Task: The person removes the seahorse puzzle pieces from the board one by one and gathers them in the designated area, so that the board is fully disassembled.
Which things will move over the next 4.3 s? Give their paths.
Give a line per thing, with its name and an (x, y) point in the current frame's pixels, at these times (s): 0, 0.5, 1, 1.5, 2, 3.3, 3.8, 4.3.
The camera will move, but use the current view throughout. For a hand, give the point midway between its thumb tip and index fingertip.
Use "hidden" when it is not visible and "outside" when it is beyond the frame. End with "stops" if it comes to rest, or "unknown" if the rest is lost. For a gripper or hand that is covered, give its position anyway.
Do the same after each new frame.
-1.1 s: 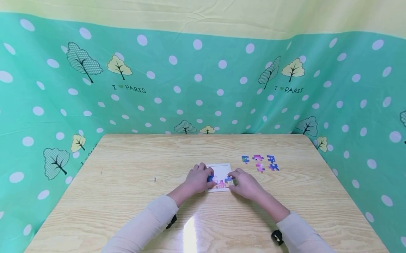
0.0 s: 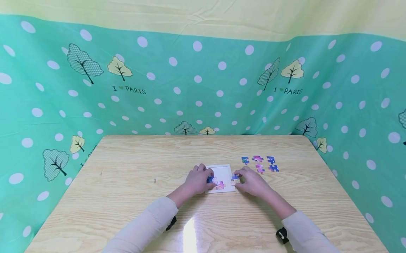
blue and yellow puzzle piece: (235, 179) (240, 177) (244, 176) (247, 173) stops
right hand: (234, 181) (239, 179) (243, 177) (246, 174) stops

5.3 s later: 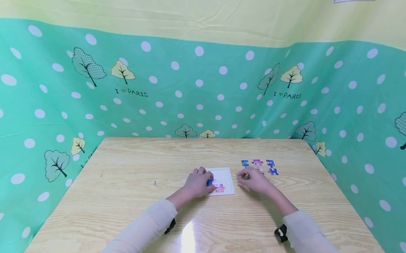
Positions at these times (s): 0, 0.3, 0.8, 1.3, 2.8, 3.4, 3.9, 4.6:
right hand: (236, 180) (231, 182) (224, 186) (221, 187) (218, 189) stops

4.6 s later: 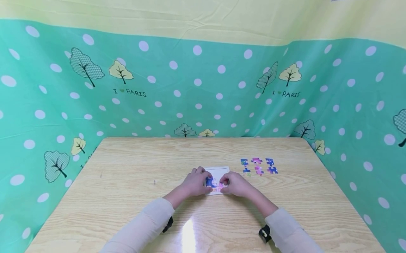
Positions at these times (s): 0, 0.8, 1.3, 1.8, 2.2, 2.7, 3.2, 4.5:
pink puzzle piece: (218, 188) (218, 187) (219, 187) (220, 187) (223, 185) (229, 185) (234, 185) (249, 183)
right hand: (218, 190) (218, 189) (218, 188) (220, 188) (223, 187) (229, 187) (234, 186) (249, 184)

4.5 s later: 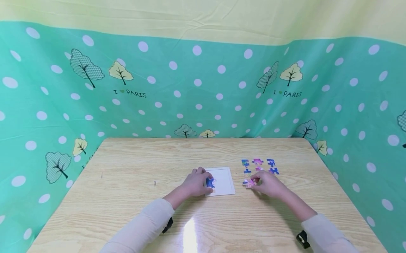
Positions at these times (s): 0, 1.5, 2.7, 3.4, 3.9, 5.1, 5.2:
pink puzzle piece: (249, 183) (268, 183) (279, 182) (279, 182) hidden (279, 182) (279, 182)
right hand: (249, 185) (269, 186) (281, 184) (280, 182) (266, 177) (218, 180) (216, 181)

